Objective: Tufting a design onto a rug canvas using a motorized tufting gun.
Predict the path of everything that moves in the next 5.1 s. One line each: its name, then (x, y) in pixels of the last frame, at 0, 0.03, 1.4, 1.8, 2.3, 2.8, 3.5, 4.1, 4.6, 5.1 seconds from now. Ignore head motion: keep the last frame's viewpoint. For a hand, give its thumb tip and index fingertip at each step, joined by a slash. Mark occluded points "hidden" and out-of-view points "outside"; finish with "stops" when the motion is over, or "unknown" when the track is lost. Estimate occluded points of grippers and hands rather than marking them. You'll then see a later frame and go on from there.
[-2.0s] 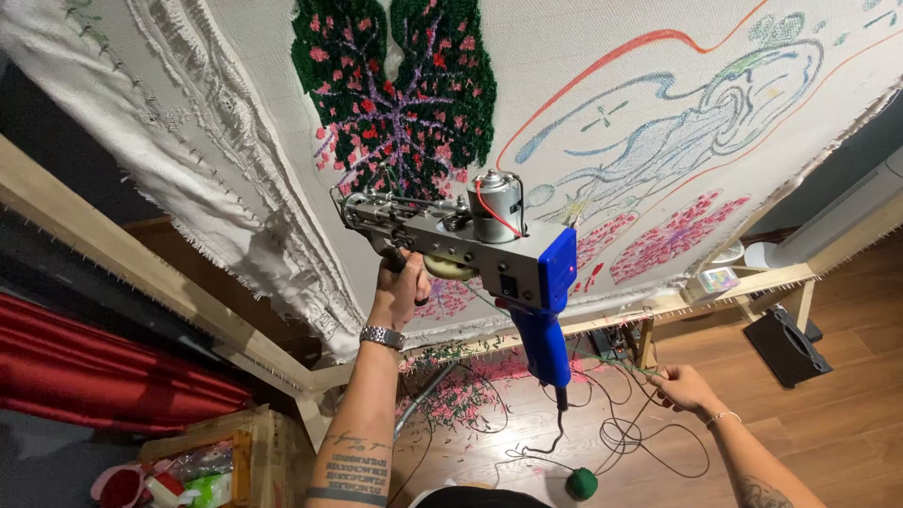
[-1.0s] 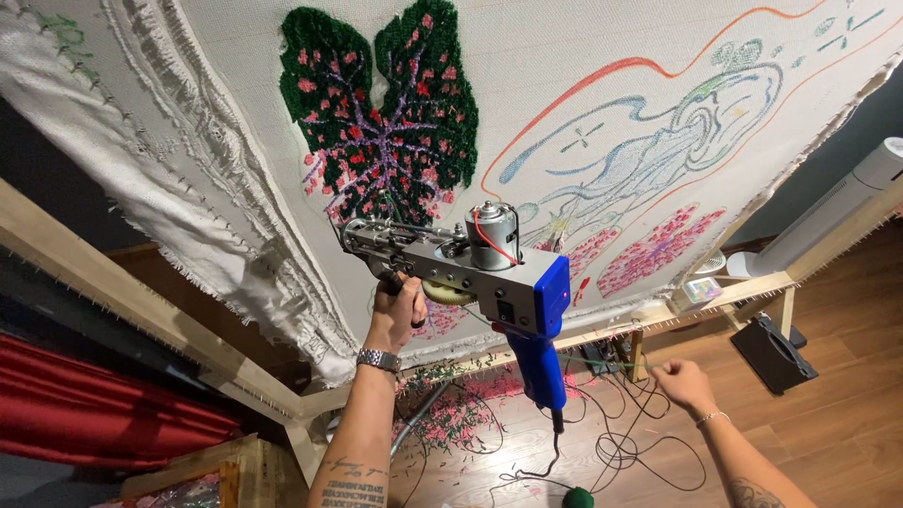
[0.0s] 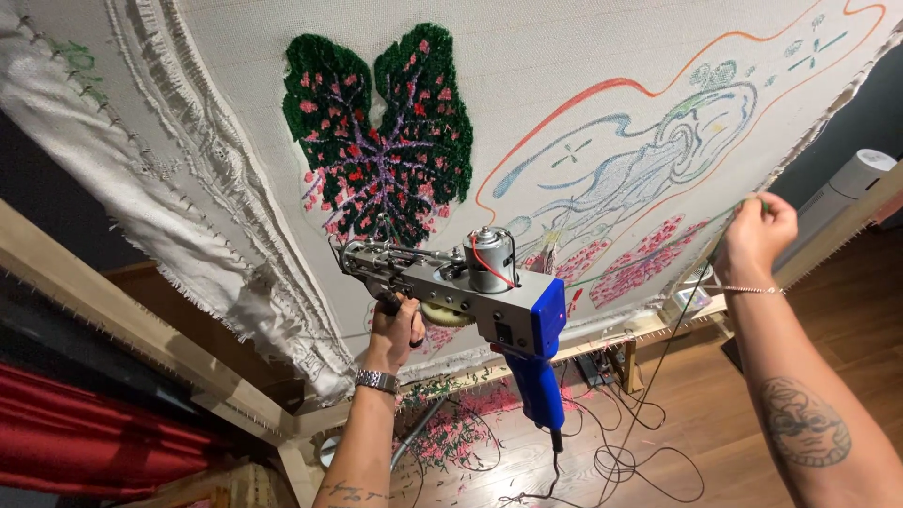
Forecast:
silver and blue tufting gun: (480, 303) (480, 304) (492, 315) (545, 337) (561, 359) (381, 309) (423, 341) (500, 322) (526, 318) (440, 287)
green yarn strand: (731, 212) (734, 205) (617, 239) (660, 295) (696, 341) (720, 373) (770, 235) hidden hidden (337, 317)
left hand: (414, 299)/(407, 309) (414, 299)/(407, 309) (430, 300)/(427, 316) (471, 287)/(472, 305) (491, 295)/(489, 304) (334, 290)/(340, 279) (362, 321)/(360, 290) (418, 291)/(427, 287) (436, 286)/(428, 290) (354, 289)/(354, 306)
right hand: (750, 198)/(761, 193) (753, 191)/(764, 187) (610, 239)/(610, 251) (547, 299)/(534, 279) (551, 306)/(547, 298) (712, 365)/(715, 376) (818, 95)/(814, 112) (544, 302)/(537, 276) (541, 295)/(527, 290) (591, 329)/(592, 296)

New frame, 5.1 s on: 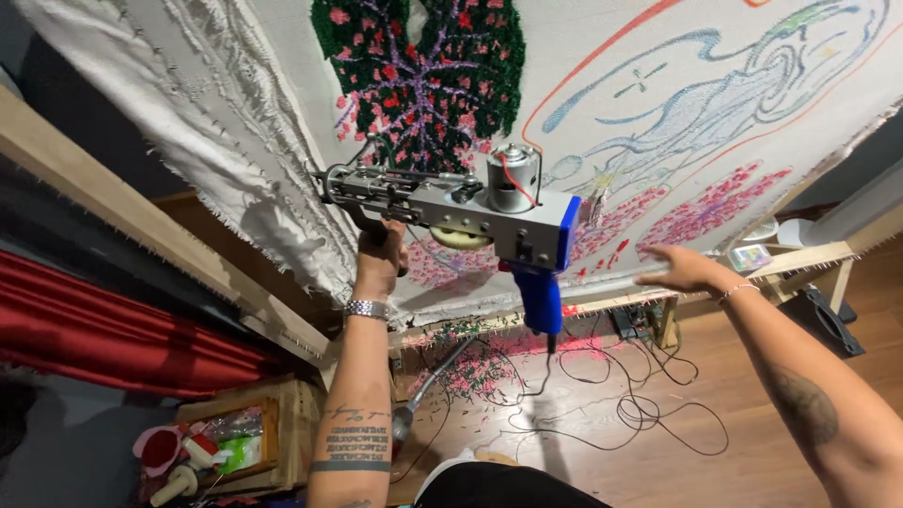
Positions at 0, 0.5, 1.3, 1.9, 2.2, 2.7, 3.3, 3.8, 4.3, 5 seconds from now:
silver and blue tufting gun: (487, 226) (534, 210) (528, 179) (493, 175) (484, 176) (437, 180) (435, 184) (438, 186) (442, 184) (499, 166)
left hand: (399, 221)/(398, 239) (443, 216)/(446, 233) (427, 179)/(434, 172) (392, 166)/(407, 169) (389, 164)/(404, 166) (369, 150)/(381, 169) (365, 148)/(372, 166) (357, 139)/(369, 149) (357, 129)/(370, 136) (412, 140)/(415, 148)
right hand: (639, 283)/(645, 249) (562, 272)/(554, 259) (525, 241)/(527, 224) (490, 238)/(495, 231) (479, 232)/(482, 223) (422, 227)/(438, 199) (428, 245)/(435, 224) (435, 251)/(447, 230) (438, 247)/(449, 227) (491, 232)/(496, 207)

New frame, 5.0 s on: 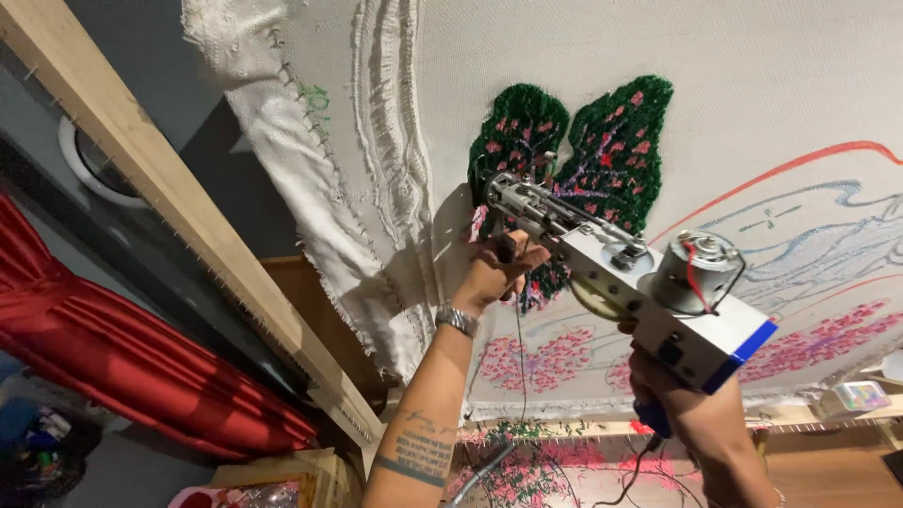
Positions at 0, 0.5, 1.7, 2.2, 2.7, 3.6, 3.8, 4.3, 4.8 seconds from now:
silver and blue tufting gun: (635, 289) (662, 302) (554, 292) (556, 294) (567, 288) (587, 290) (617, 279) (666, 299) (616, 314)
left hand: (541, 249)/(537, 253) (559, 277)/(556, 284) (496, 277)/(494, 273) (493, 256)/(486, 258) (498, 251)/(492, 242) (512, 246)/(505, 240) (530, 250)/(530, 249) (565, 275)/(567, 271) (543, 298)/(538, 300)
right hand: (633, 359)/(636, 333) (665, 376)/(663, 344) (557, 359)/(565, 340) (558, 362)/(563, 353) (566, 362)/(569, 355) (579, 361)/(581, 336) (615, 365)/(614, 333) (670, 388)/(664, 350) (625, 393)/(618, 363)

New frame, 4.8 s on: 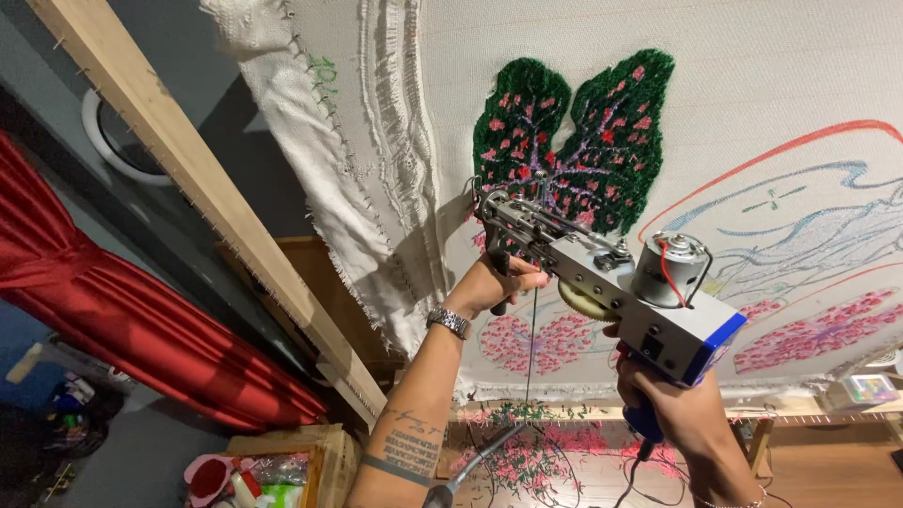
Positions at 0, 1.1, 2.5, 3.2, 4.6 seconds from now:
silver and blue tufting gun: (618, 294) (571, 281) (588, 272) (601, 265) (635, 291)
left hand: (545, 278)/(541, 280) (496, 240)/(496, 237) (514, 231)/(509, 228) (518, 216)/(511, 216) (551, 273)/(553, 274)
right hand: (624, 370)/(619, 341) (573, 349)/(577, 331) (579, 349)/(584, 338) (588, 344)/(594, 330) (647, 370)/(638, 340)

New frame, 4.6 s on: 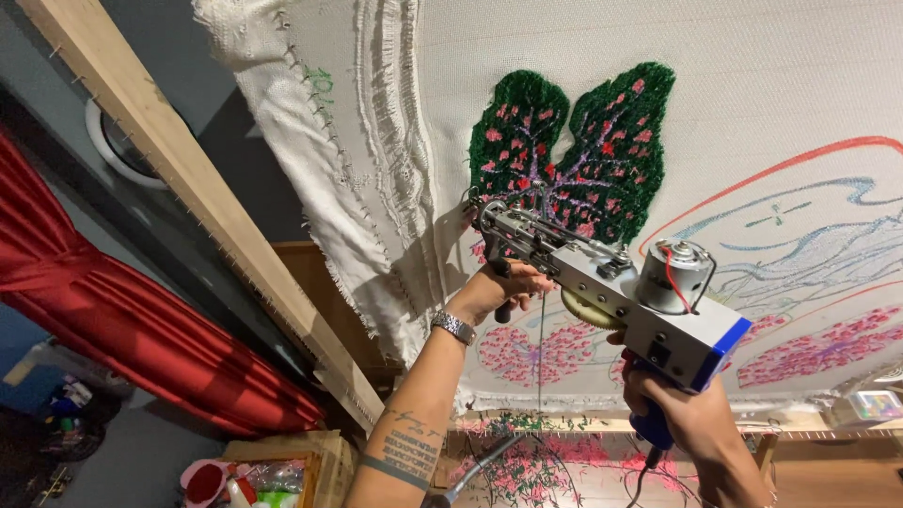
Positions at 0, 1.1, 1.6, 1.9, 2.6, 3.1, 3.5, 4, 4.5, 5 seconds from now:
silver and blue tufting gun: (624, 299) (570, 290) (584, 290) (591, 288) (604, 283) (622, 274) (677, 296) (579, 324) (527, 380) (530, 395)
left hand: (542, 280)/(545, 281) (498, 248)/(500, 247) (511, 250)/(505, 246) (511, 244)/(503, 237) (511, 248)/(515, 234) (529, 222)/(519, 232) (576, 271)/(575, 271) (491, 336)/(494, 351) (452, 394)/(459, 401) (451, 404)/(455, 411)
right hand: (632, 377)/(625, 348) (564, 366)/(565, 362) (573, 372)/(577, 362) (576, 372)/(580, 355) (587, 368)/(588, 347) (611, 355)/(614, 335) (689, 384)/(676, 348) (679, 391)/(618, 374) (472, 225)/(481, 230) (469, 244)/(481, 247)

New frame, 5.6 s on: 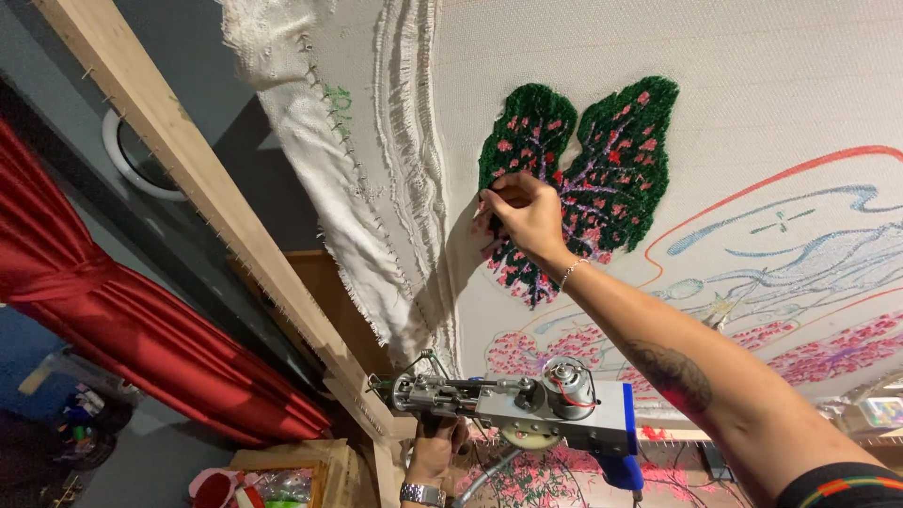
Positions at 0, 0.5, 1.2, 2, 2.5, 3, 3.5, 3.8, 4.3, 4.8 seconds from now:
right hand: (484, 194)/(489, 196) (493, 204)/(498, 206) (495, 186)/(503, 186) (501, 195)/(503, 199) (500, 190)/(501, 196) (500, 183)/(503, 187) (500, 183)/(502, 188) (497, 192)/(503, 193) (498, 200)/(508, 199) (498, 211)/(508, 207)

